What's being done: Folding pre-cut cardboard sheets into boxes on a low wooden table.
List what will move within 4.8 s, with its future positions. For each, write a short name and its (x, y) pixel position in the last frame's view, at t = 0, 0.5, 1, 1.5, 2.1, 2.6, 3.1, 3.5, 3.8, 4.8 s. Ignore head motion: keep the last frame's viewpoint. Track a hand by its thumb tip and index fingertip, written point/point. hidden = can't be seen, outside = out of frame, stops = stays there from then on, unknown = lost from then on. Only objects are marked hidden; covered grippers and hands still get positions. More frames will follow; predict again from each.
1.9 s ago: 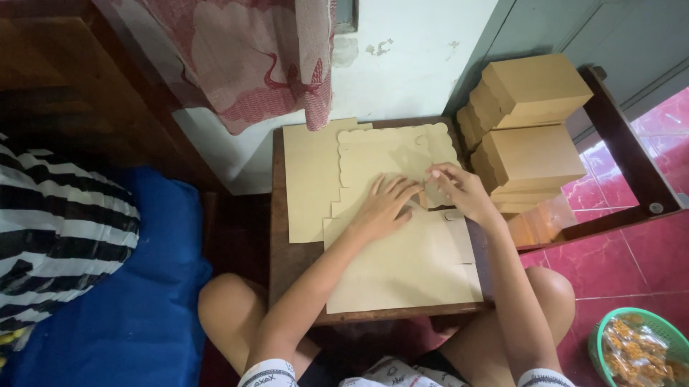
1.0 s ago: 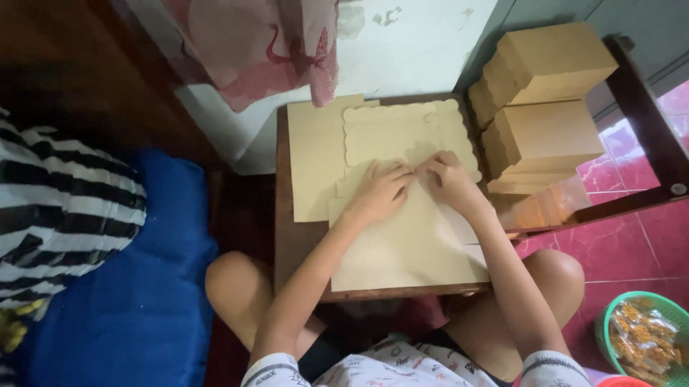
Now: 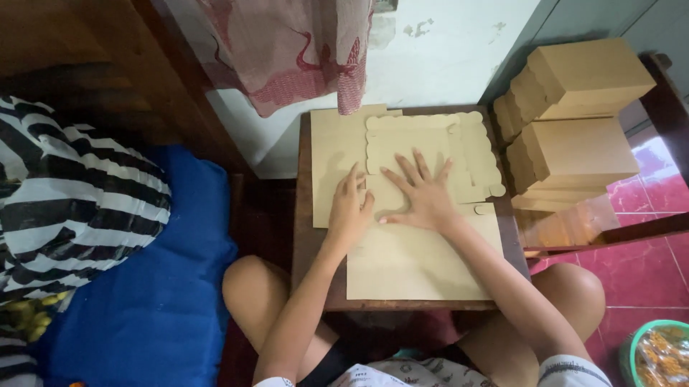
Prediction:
left hand: (370, 194)/(358, 163) (376, 192)/(369, 164) (386, 201)/(391, 175) (388, 196)/(388, 164) (379, 171)/(379, 171) (378, 172)/(377, 169) (378, 175)/(378, 172) (375, 175)/(372, 179) (372, 168)/(368, 175) (378, 165)/(376, 170)
right hand: (380, 222)/(382, 171) (380, 219)/(385, 173) (389, 207)/(390, 181) (391, 195)/(396, 185) (391, 195)/(393, 184) (391, 194)/(392, 182) (391, 195)/(391, 182) (391, 195)/(389, 182) (391, 195)/(389, 181) (386, 204)/(389, 181)

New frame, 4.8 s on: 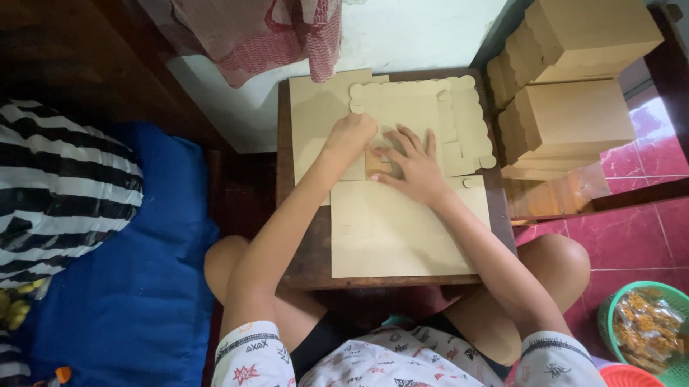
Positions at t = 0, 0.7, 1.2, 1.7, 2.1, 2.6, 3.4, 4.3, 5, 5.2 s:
left hand: (364, 135)/(362, 140) (358, 142)/(360, 148) (363, 162)/(364, 167) (356, 184)/(356, 188) (364, 156)/(364, 155) (368, 151)/(366, 151) (363, 185)/(355, 190) (367, 156)/(363, 157) (367, 172)/(359, 182) (367, 180)/(359, 187)

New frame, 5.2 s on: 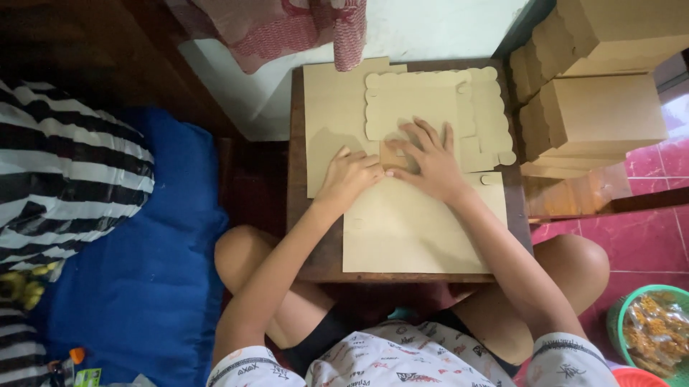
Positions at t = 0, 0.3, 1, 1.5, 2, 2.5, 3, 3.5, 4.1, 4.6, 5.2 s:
left hand: (382, 173)/(373, 180) (379, 172)/(378, 174) (379, 138)/(378, 141) (382, 162)/(376, 168) (383, 174)/(375, 181) (381, 168)/(382, 163) (375, 154)/(373, 153) (365, 150)/(365, 138) (378, 164)/(366, 149) (377, 159)/(356, 121) (387, 131)/(372, 118)
right hand: (387, 172)/(389, 146) (388, 173)/(388, 145) (388, 171)/(388, 145) (389, 172)/(390, 143) (389, 171)/(391, 142) (423, 137)/(401, 144) (411, 159)/(392, 145) (391, 173)/(377, 162) (451, 135)/(462, 116) (471, 156)/(496, 109) (469, 159)/(493, 100)

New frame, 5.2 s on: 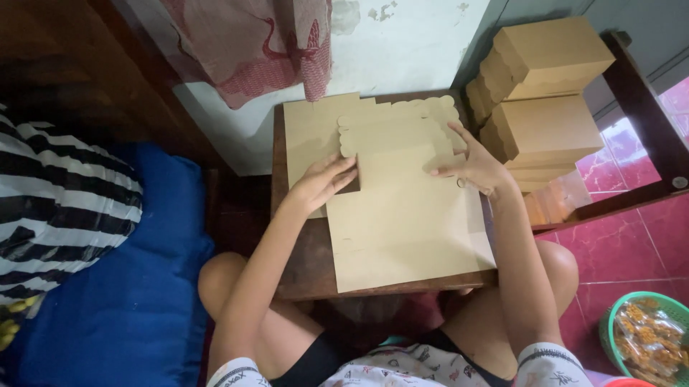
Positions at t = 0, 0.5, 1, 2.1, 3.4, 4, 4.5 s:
scalloped pre-cut cardboard sheet: (405, 195) (405, 189) (403, 180) (406, 197) (400, 189) stops
left hand: (359, 155)/(347, 147) (379, 185)/(347, 152) (364, 166)/(356, 148) (364, 191)/(363, 184) (336, 171)/(355, 163) (378, 185)/(361, 162) (380, 186)/(373, 160)
right hand: (437, 177)/(453, 126) (432, 165)/(449, 134) (432, 143)/(439, 140) (440, 178)/(465, 188) (442, 167)/(419, 162) (436, 177)/(416, 161) (453, 154)/(437, 142)

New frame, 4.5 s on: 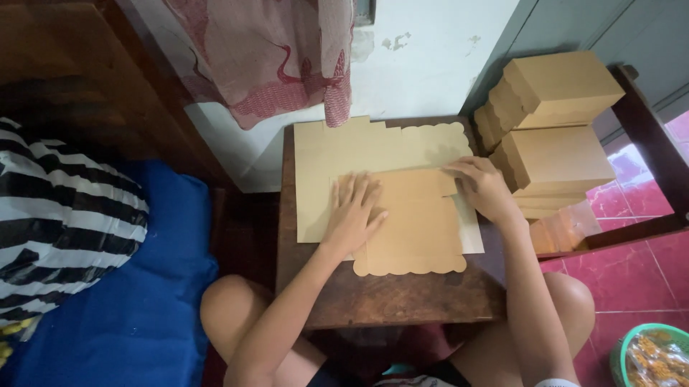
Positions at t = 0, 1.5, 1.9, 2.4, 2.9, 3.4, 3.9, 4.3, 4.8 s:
left hand: (388, 211)/(381, 185) (387, 211)/(380, 186) (387, 208)/(378, 184) (389, 207)/(370, 181) (389, 210)/(363, 179) (389, 209)/(365, 178) stops
right hand: (460, 180)/(445, 168) (549, 331)/(553, 325) (387, 193)/(380, 180) (380, 170)/(377, 166) (365, 172)/(371, 173) (370, 171)/(373, 168) (371, 173)/(374, 169) (375, 175)/(380, 173) (377, 176)/(382, 175)

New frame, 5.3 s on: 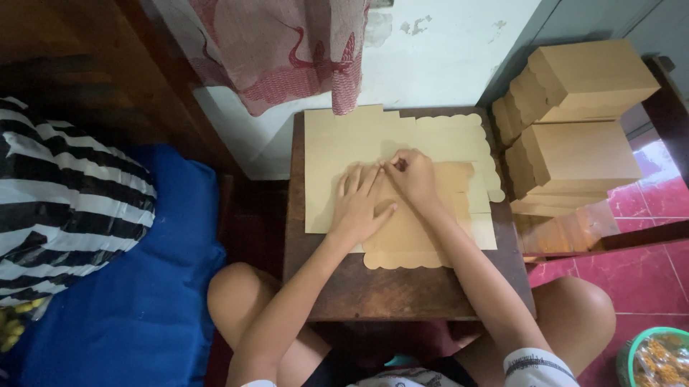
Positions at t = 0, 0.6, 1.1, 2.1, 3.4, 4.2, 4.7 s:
left hand: (397, 203)/(382, 170) (396, 206)/(381, 170) (396, 204)/(380, 173) (396, 204)/(381, 173) (396, 208)/(381, 178) (395, 205)/(380, 173) (378, 200)/(374, 177)
right hand: (386, 166)/(392, 165) (391, 161)/(394, 166) (403, 162)/(408, 163) (456, 164)/(464, 164) (375, 164)/(380, 164) (458, 162)/(463, 162) (458, 163)/(466, 160)

